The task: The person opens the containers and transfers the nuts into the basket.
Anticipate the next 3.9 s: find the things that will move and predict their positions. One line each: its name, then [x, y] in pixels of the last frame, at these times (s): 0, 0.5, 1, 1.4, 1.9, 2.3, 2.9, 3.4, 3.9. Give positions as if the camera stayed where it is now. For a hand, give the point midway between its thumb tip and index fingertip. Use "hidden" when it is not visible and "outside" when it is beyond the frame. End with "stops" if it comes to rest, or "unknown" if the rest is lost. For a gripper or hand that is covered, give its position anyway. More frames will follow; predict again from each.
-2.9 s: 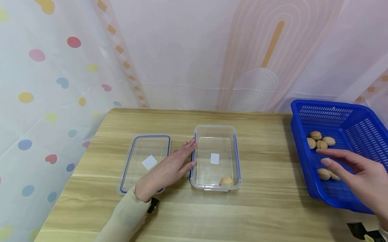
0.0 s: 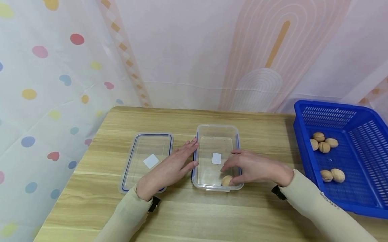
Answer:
pale walnut: [227, 181] [227, 181] [227, 179] [226, 172] [241, 166] [262, 163] [293, 161] [323, 160] [350, 160]
right hand: [218, 177] [217, 179] [216, 178] [217, 170] [232, 165] [253, 163] [284, 160] [315, 156] [342, 153]

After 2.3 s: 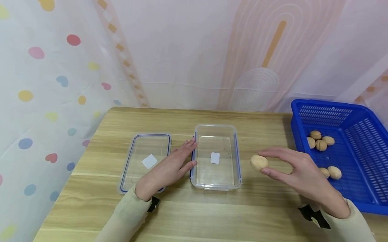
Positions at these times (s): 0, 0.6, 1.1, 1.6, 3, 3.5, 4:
pale walnut: [259, 162] [290, 159] [319, 158] [346, 157] [352, 167] [349, 171] hidden
right hand: [251, 162] [281, 159] [312, 154] [338, 151] [338, 162] [340, 167] unknown

